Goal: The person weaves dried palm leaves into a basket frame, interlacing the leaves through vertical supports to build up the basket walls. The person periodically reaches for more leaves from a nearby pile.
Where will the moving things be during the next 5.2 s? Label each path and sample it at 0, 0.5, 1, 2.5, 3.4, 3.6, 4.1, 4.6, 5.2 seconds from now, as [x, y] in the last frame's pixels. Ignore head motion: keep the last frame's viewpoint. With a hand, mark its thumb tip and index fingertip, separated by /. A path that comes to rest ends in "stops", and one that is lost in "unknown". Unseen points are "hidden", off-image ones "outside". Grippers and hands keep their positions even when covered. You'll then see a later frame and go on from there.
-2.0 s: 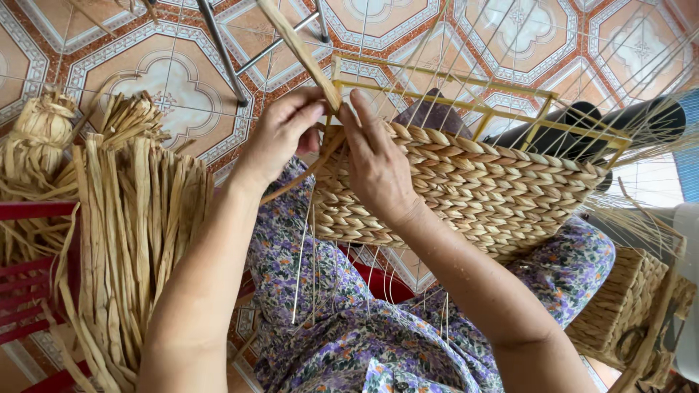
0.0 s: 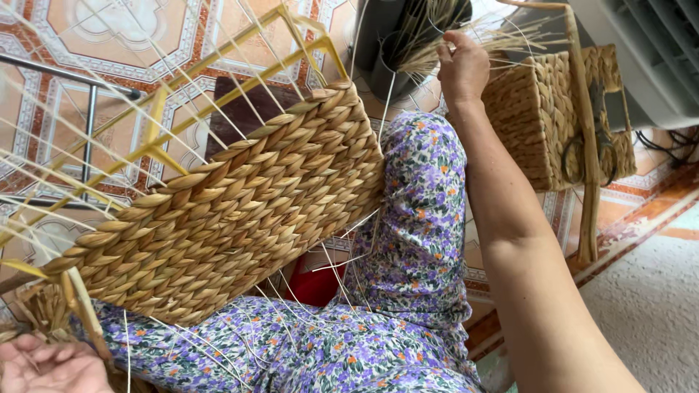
partly woven basket on yellow wire frame: [224, 196] [224, 196] [224, 196] [224, 196] [224, 196] [224, 196] [222, 210] [209, 229] [223, 220]
thin pale reed strand: hidden hidden [237, 283] [176, 341] [82, 311] [25, 323] outside hidden hidden
long brown dried leaf strip: [20, 281] [20, 281] [20, 281] [20, 281] [20, 281] [20, 281] [20, 281] outside outside
narrow orange-tan dried leaf strip: [87, 322] [87, 322] [87, 322] [87, 322] [87, 322] [87, 322] [27, 305] outside outside
left hand: [2, 355]/[1, 338] [29, 368]/[8, 358] [185, 356]/[198, 330] [98, 341]/[117, 294] outside [125, 331]/[136, 293] [109, 278]/[95, 266] [52, 291]/[34, 291] [63, 273]/[43, 274]
right hand: [439, 41]/[445, 34] [577, 30]/[570, 28] [281, 284]/[270, 278] [221, 323]/[214, 317] [200, 225]/[199, 228] [186, 120]/[189, 134] outside [46, 264]/[49, 256] [55, 240]/[56, 230]

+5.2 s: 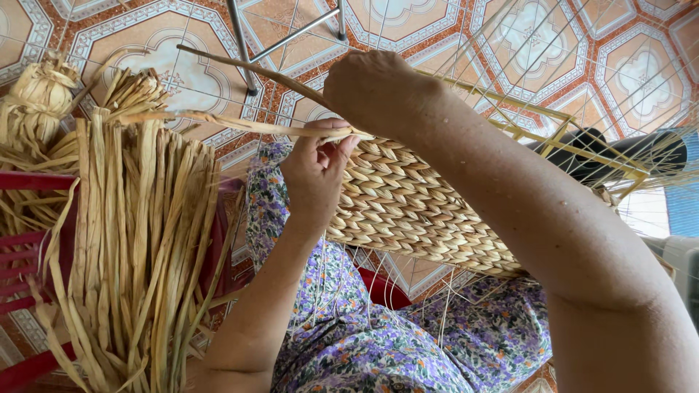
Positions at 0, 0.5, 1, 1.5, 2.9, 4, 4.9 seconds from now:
partly woven basket on yellow wire frame: [437, 196] [449, 190] [453, 184] [483, 183] [499, 194] [497, 191] [497, 188]
long brown dried leaf strip: [257, 70] [266, 53] [203, 75] [259, 72] [352, 226] [549, 126] [449, 100]
narrow orange-tan dried leaf strip: [240, 124] [244, 147] [298, 81] [379, 68] [406, 124] [420, 145] [429, 148]
left hand: [354, 135]/[343, 124] [350, 128]/[340, 128] [351, 119]/[349, 117] [361, 112]/[365, 107] [377, 131]/[387, 109] [391, 115]/[396, 102] [394, 105]/[392, 100]
right hand: [351, 105]/[357, 100] [337, 99]/[348, 94] [339, 109]/[347, 104] [405, 113]/[414, 95] [397, 130]/[400, 121] [418, 186]/[420, 180] [419, 131]/[418, 114]

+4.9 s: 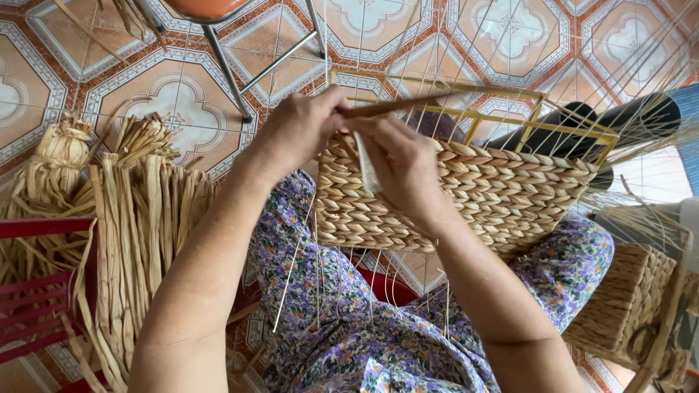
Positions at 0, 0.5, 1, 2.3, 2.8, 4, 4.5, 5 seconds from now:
long brown dried leaf strip: [399, 105] [390, 146] [386, 145] hidden [368, 152] [402, 216] [450, 100] [447, 119]
narrow orange-tan dried leaf strip: [355, 155] [385, 179] [387, 177] [395, 139] [389, 80] [426, 144] [397, 149] [400, 149]
left hand: [346, 119]/[345, 114] [340, 117]/[348, 121] [344, 130]/[344, 124] [361, 136]/[357, 133] [351, 126]/[352, 123] [372, 128]/[363, 115] [379, 130]/[372, 131] [387, 126]/[385, 129]
right hand: [360, 140]/[354, 125] [402, 159]/[415, 144] [398, 158]/[406, 139] [426, 146]/[429, 133] [382, 130]/[376, 128] [399, 196]/[413, 175] [411, 141]/[407, 123] [403, 149]/[406, 139]

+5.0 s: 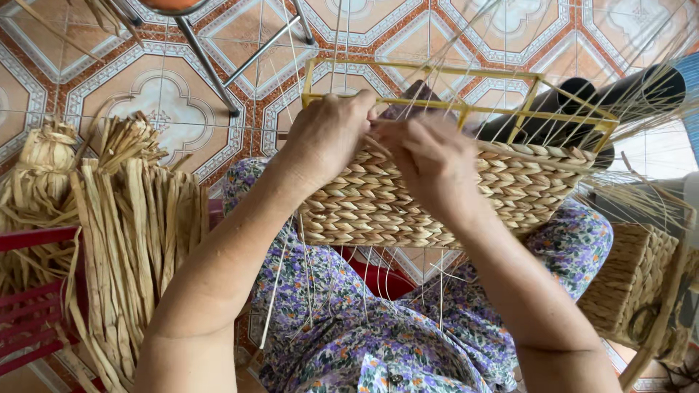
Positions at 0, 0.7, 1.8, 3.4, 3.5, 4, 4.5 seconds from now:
partly woven basket on yellow wire frame: [448, 169] [445, 172] [442, 172] [429, 164] [429, 164] [429, 164] [427, 169]
long brown dried leaf strip: [433, 105] [426, 139] [420, 131] stops
narrow orange-tan dried leaf strip: [379, 142] [379, 152] [415, 215] [416, 185] [416, 185] [416, 185] [439, 200]
wide pale dried leaf strip: hidden hidden hidden [234, 168] [355, 202] [582, 209] [632, 195]
left hand: [370, 115]/[369, 118] [354, 123]/[335, 115] [387, 123]/[391, 122] [204, 237]/[223, 236] [286, 260]/[299, 257] [372, 197]/[377, 181] [378, 113]/[374, 109]
right hand: [384, 140]/[386, 130] [426, 185]/[393, 174] [423, 139]/[440, 123] [500, 230]/[494, 218] [483, 259]/[474, 218] [661, 249]/[666, 241] [567, 172]/[576, 153]

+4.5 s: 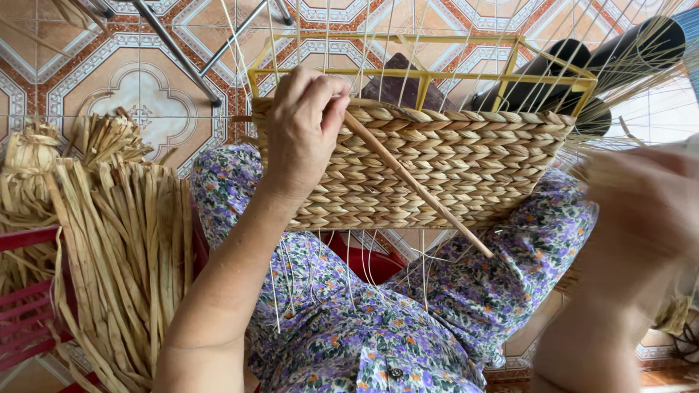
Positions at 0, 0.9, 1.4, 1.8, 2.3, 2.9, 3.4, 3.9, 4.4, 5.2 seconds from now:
narrow orange-tan dried leaf strip: [415, 186] [403, 208] [402, 121] [408, 113] [416, 104] [450, 123] [402, 122] [392, 140] [416, 185] [434, 192]
wide pale dried leaf strip: [612, 169] [499, 155] [548, 171] [513, 173] [437, 176] [493, 197] [486, 91] [492, 101] [529, 147] [531, 153]
left hand: [347, 97]/[341, 93] [348, 123]/[344, 110] [370, 111]/[367, 104] [350, 110]/[348, 101] [370, 99]/[375, 95] [378, 101]/[372, 83] [381, 110]/[377, 105] [383, 97]/[385, 86] [383, 112]/[378, 106] [393, 103]/[386, 99]
right hand: [545, 149]/[553, 128] [358, 112]/[366, 100] [408, 125]/[414, 117] [369, 104]/[377, 92] [426, 126]/[440, 103] [398, 162]/[410, 131] [407, 125]/[411, 93] [452, 145]/[434, 141] [424, 125]/[426, 100] [438, 124]/[449, 113]

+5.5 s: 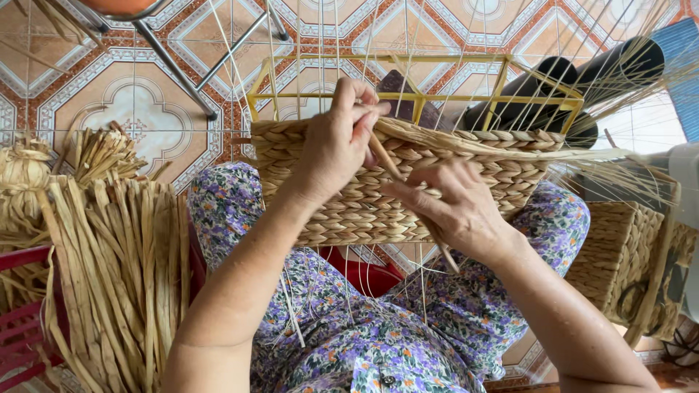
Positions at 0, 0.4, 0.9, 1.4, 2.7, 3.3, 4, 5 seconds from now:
narrow orange-tan dried leaf strip: [410, 196] [479, 95] [435, 114] [450, 180] stops
wide pale dried leaf strip: [481, 151] [533, 195] [441, 182] [428, 176] [400, 49] [317, 206] [307, 88] [449, 117]
left hand: [377, 110]/[371, 100] [387, 123]/[380, 113] [389, 113]/[390, 111] [360, 115]/[361, 104] [387, 156]/[383, 144] [398, 122]/[395, 115] [399, 118]/[395, 110] [235, 146]/[248, 132]
right hand: [421, 177]/[404, 167] [416, 126]/[414, 100] [434, 132]/[443, 108] [451, 143]/[463, 140] [397, 124]/[406, 116] [414, 101]/[413, 99] [440, 115]/[451, 108] [504, 152]/[503, 141]

